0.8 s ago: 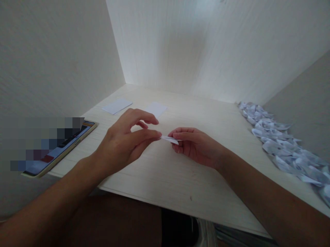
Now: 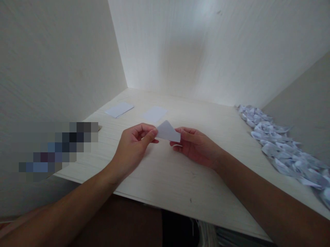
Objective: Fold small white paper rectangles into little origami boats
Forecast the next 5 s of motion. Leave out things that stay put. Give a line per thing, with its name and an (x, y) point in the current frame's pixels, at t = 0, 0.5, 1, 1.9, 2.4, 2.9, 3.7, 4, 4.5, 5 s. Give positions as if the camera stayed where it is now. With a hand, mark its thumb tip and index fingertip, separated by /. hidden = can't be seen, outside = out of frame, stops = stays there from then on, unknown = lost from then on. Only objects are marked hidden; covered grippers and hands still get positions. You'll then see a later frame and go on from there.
left hand: (160, 130)/(159, 133) (159, 131)/(157, 135) (160, 134)/(153, 131) (159, 137)/(160, 135) (156, 136)/(159, 132) (154, 134)/(158, 130) (160, 138)/(160, 136) (160, 133)/(160, 133) (160, 130)/(157, 128) (165, 129)/(160, 130)
right hand: (177, 130)/(171, 133) (174, 132)/(172, 135) (172, 134)/(174, 132) (177, 133)/(178, 129) (178, 129)/(175, 131) (173, 136)/(173, 130) (173, 138)/(173, 138) (172, 135)/(175, 135) (173, 132)/(178, 133) (170, 135)/(177, 129)

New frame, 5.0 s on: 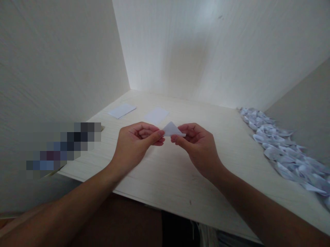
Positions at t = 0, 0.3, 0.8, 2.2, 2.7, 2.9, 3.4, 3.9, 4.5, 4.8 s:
folded white paper triangle: (171, 130) (172, 131) (168, 132) (181, 117) (185, 115) (185, 114) (184, 116) (188, 116) (190, 119) (189, 120)
left hand: (165, 130)/(160, 131) (171, 135)/(163, 132) (171, 135)/(161, 130) (173, 111)/(164, 113) (180, 112)/(170, 105) (180, 114)/(173, 107) (178, 115)/(172, 114) (183, 118)/(179, 122) (184, 121)/(177, 123) (182, 121)/(176, 122)
right hand: (170, 136)/(178, 130) (170, 137)/(175, 132) (169, 137)/(173, 132) (187, 126)/(198, 125) (190, 124)/(199, 121) (190, 123)/(198, 120) (192, 123)/(203, 118) (201, 122)/(207, 118) (201, 121)/(204, 121) (198, 120)/(198, 121)

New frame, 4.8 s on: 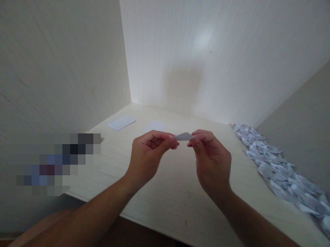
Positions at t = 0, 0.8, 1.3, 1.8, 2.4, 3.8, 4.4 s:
folded white paper triangle: (184, 137) (180, 136) (181, 137) (178, 135) (173, 140) (173, 141) (176, 141)
left hand: (178, 139)/(173, 139) (175, 136)/(171, 140) (176, 137)/(172, 142) (176, 140)/(173, 131) (174, 136)/(173, 135) (174, 138)/(172, 134) (175, 139)/(171, 138)
right hand: (192, 138)/(193, 139) (186, 138)/(186, 143) (186, 139)/(187, 142) (184, 138)/(185, 142) (174, 143)/(172, 138) (175, 143)/(174, 143) (178, 142)/(182, 137)

